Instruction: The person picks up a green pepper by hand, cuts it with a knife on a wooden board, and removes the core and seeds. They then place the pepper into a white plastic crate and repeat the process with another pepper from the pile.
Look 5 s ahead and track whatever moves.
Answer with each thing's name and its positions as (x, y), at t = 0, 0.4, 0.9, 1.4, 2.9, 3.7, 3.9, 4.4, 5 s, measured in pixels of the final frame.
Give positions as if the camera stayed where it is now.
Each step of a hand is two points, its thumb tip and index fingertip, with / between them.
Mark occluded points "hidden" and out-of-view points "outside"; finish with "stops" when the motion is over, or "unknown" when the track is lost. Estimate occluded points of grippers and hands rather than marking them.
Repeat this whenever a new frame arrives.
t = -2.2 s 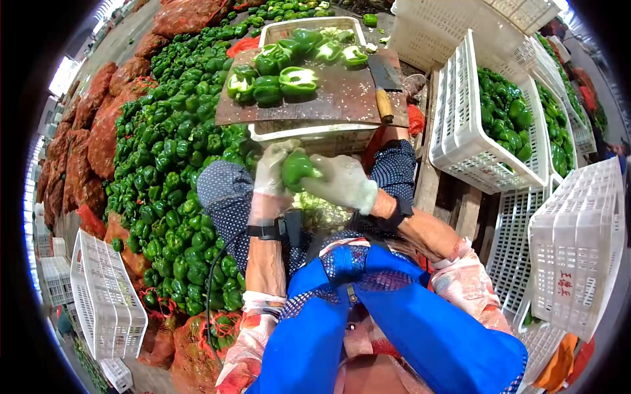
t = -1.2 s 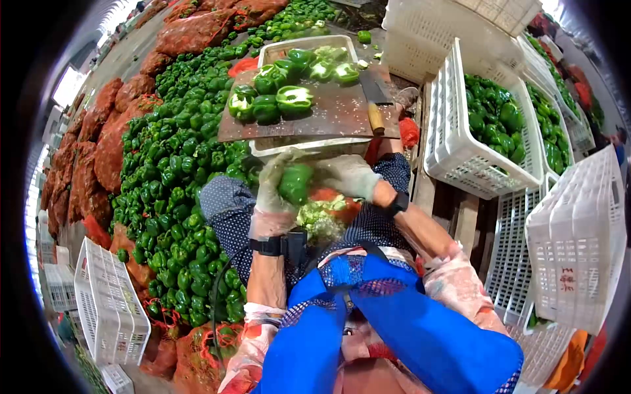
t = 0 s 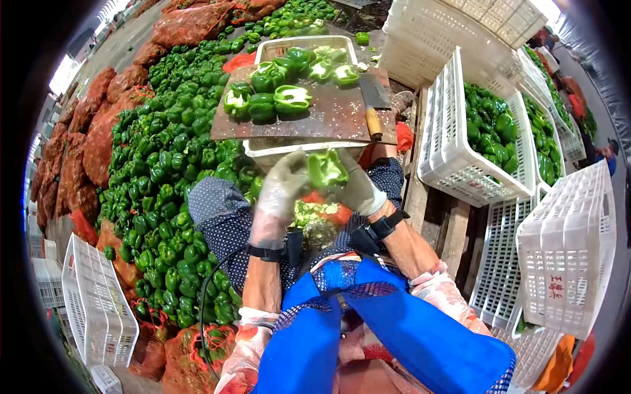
green pepper half: (326, 168) (307, 173) (314, 169) (298, 169) (494, 103) hidden hidden hidden hidden
small green pepper half: (345, 76) (345, 76) (345, 76) (345, 76) (345, 76) (301, 155) (303, 181) (308, 194) (315, 201)
left hand: (310, 169)/(305, 153) (306, 177)/(304, 161) (319, 181)/(311, 161) (296, 178)/(292, 156) (306, 162)/(310, 158) (285, 156)/(299, 147) (287, 163)/(296, 155) (298, 172)/(303, 156) (309, 178)/(317, 172)
right hand: (341, 149)/(316, 159) (319, 177)/(321, 169) (317, 181)/(326, 167) (327, 203)/(319, 186) (407, 84)/(401, 81) (298, 160)/(303, 140) (296, 191)/(295, 166) (301, 191)/(296, 179) (305, 198)/(305, 185)

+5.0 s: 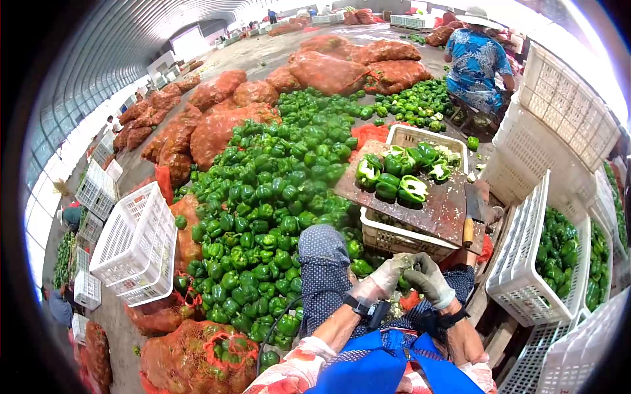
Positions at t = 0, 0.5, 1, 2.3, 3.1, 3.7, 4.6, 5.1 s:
small green pepper half: (405, 279) (393, 258) (394, 263) (585, 225) hidden hidden hidden hidden
large green pepper half: (412, 191) (412, 191) (412, 191) (412, 191) (411, 215) (401, 234) (423, 248) (413, 248)
left hand: (412, 259)/(417, 258) (396, 241)/(406, 239) (398, 244)/(406, 237) (408, 243)/(415, 245) (390, 232)/(395, 229) (391, 228)/(397, 221) (422, 265)/(421, 227) (414, 248)/(418, 232)
right hand: (406, 274)/(407, 263) (415, 258)/(420, 244) (394, 267)/(395, 256) (537, 230)/(532, 219) (415, 222)/(417, 216) (424, 239)/(430, 231) (444, 242)/(431, 239) (415, 264)/(413, 250)

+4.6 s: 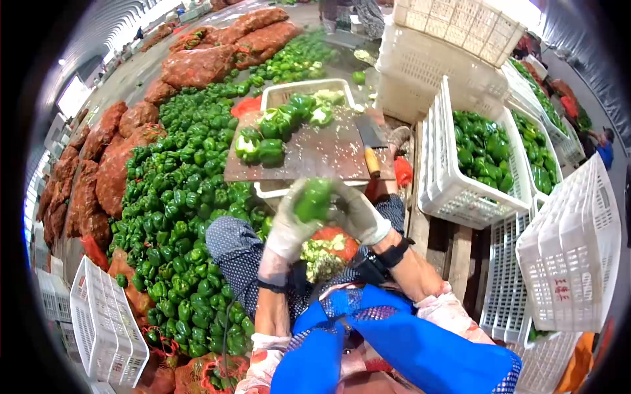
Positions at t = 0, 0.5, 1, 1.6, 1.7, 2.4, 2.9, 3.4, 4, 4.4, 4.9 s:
large green pepper half: (314, 200) (303, 205) (305, 209) (290, 212) (286, 215) (287, 214) (281, 213) (276, 211) (331, 191) (491, 137) hidden
left hand: (320, 219)/(304, 179) (301, 205)/(307, 185) (299, 206)/(304, 188) (261, 198)/(290, 182) (254, 200)/(286, 184) (242, 205)/(283, 183) (253, 206)/(280, 179) (251, 208)/(273, 187) (302, 200)/(312, 179) (297, 189)/(310, 184) (271, 188)/(280, 184)
right hand: (334, 185)/(319, 188) (311, 221)/(307, 206) (307, 228)/(299, 214) (326, 223)/(323, 209) (322, 215)/(319, 201) (323, 222)/(314, 205) (322, 225)/(319, 218) (318, 228)/(314, 216) (340, 212)/(332, 186) (445, 121)/(427, 111) (272, 167)/(265, 144)

